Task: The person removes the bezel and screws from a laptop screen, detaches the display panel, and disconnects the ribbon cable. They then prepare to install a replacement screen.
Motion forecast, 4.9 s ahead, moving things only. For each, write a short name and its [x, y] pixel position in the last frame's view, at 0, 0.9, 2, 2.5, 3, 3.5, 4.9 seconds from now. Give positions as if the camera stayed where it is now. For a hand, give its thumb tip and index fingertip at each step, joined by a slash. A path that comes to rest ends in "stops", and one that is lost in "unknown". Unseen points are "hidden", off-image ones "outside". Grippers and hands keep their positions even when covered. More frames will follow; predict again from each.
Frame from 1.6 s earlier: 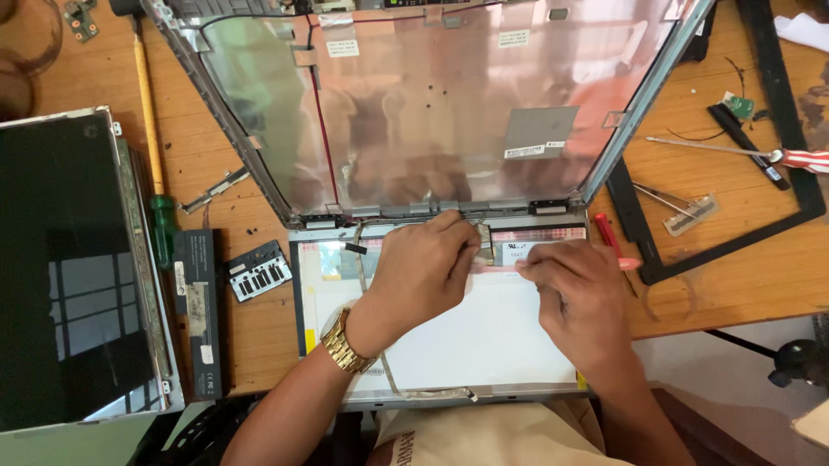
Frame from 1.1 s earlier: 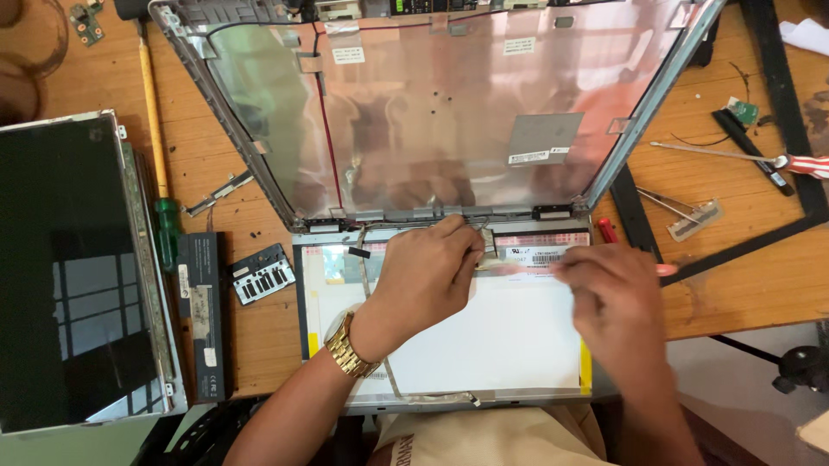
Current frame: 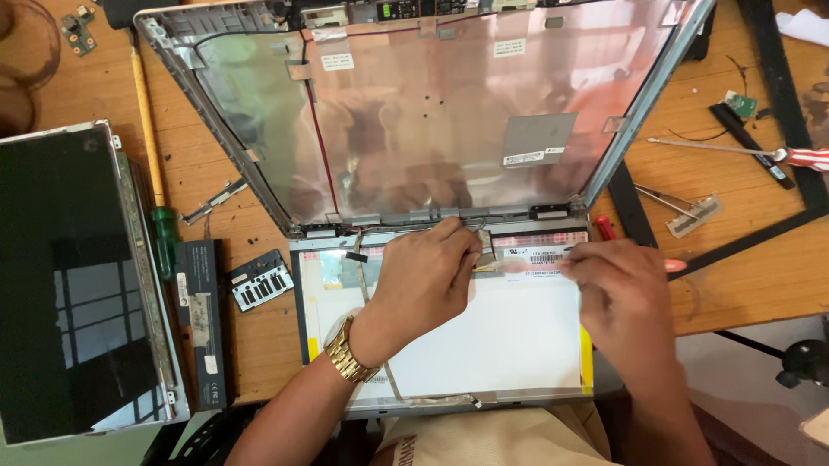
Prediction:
pink toothbrush: [589, 265] [586, 266] [605, 266] [581, 267] [584, 268] [562, 270] [559, 275]
left hand: [472, 255]/[472, 257] [473, 256]/[473, 259] [473, 257]/[474, 260] [474, 257]/[475, 260] [474, 259]/[474, 261] [474, 258]/[474, 260] [457, 236]/[450, 234]
right hand: [577, 275]/[557, 272] [572, 276]/[556, 271] [594, 276]/[576, 268] [578, 279]/[556, 270] [581, 278]/[560, 271] [563, 284]/[544, 275] [559, 283]/[542, 270]

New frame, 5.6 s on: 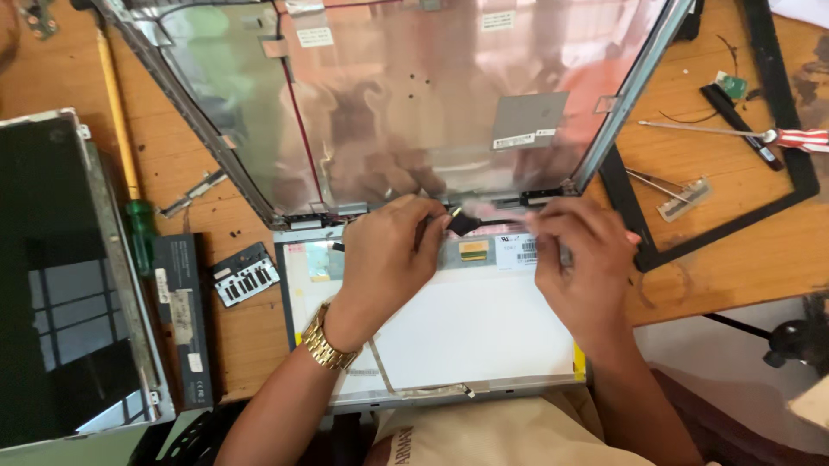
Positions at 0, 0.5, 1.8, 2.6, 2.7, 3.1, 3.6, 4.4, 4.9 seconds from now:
pink toothbrush: [552, 223] [527, 243] [512, 257] [517, 268] [508, 272] [516, 267] [515, 266] [510, 264] [528, 267]
left hand: [444, 222]/[440, 218] [467, 265]/[450, 218] [477, 305]/[452, 224] [466, 302]/[461, 228] [464, 303]/[461, 226] [463, 300]/[461, 225] [456, 310]/[470, 237] [484, 317]/[475, 233] [479, 313]/[477, 230]
right hand: [539, 236]/[537, 237] [520, 243]/[529, 241] [513, 269]/[517, 255] [528, 283]/[526, 253] [521, 291]/[519, 262] [531, 283]/[532, 255] [527, 286]/[524, 257] [520, 289]/[518, 260] [534, 289]/[533, 263]

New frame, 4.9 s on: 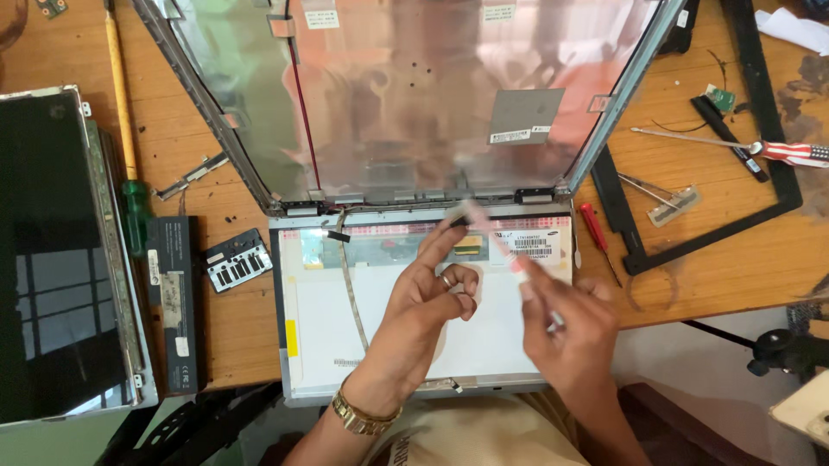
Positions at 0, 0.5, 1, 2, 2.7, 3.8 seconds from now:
pink toothbrush: [516, 265] [496, 277] [515, 301] [528, 289] [519, 297] [569, 257]
left hand: [466, 309]/[466, 228] [465, 312]/[460, 230] [425, 285]/[455, 227] [424, 285]/[454, 230] [426, 297]/[453, 230] [428, 302]/[453, 235]
right hand: [521, 287]/[520, 261] [519, 296]/[515, 264] [531, 325]/[521, 301] [533, 328]/[520, 291] [543, 326]/[516, 290] [588, 269]/[561, 249]

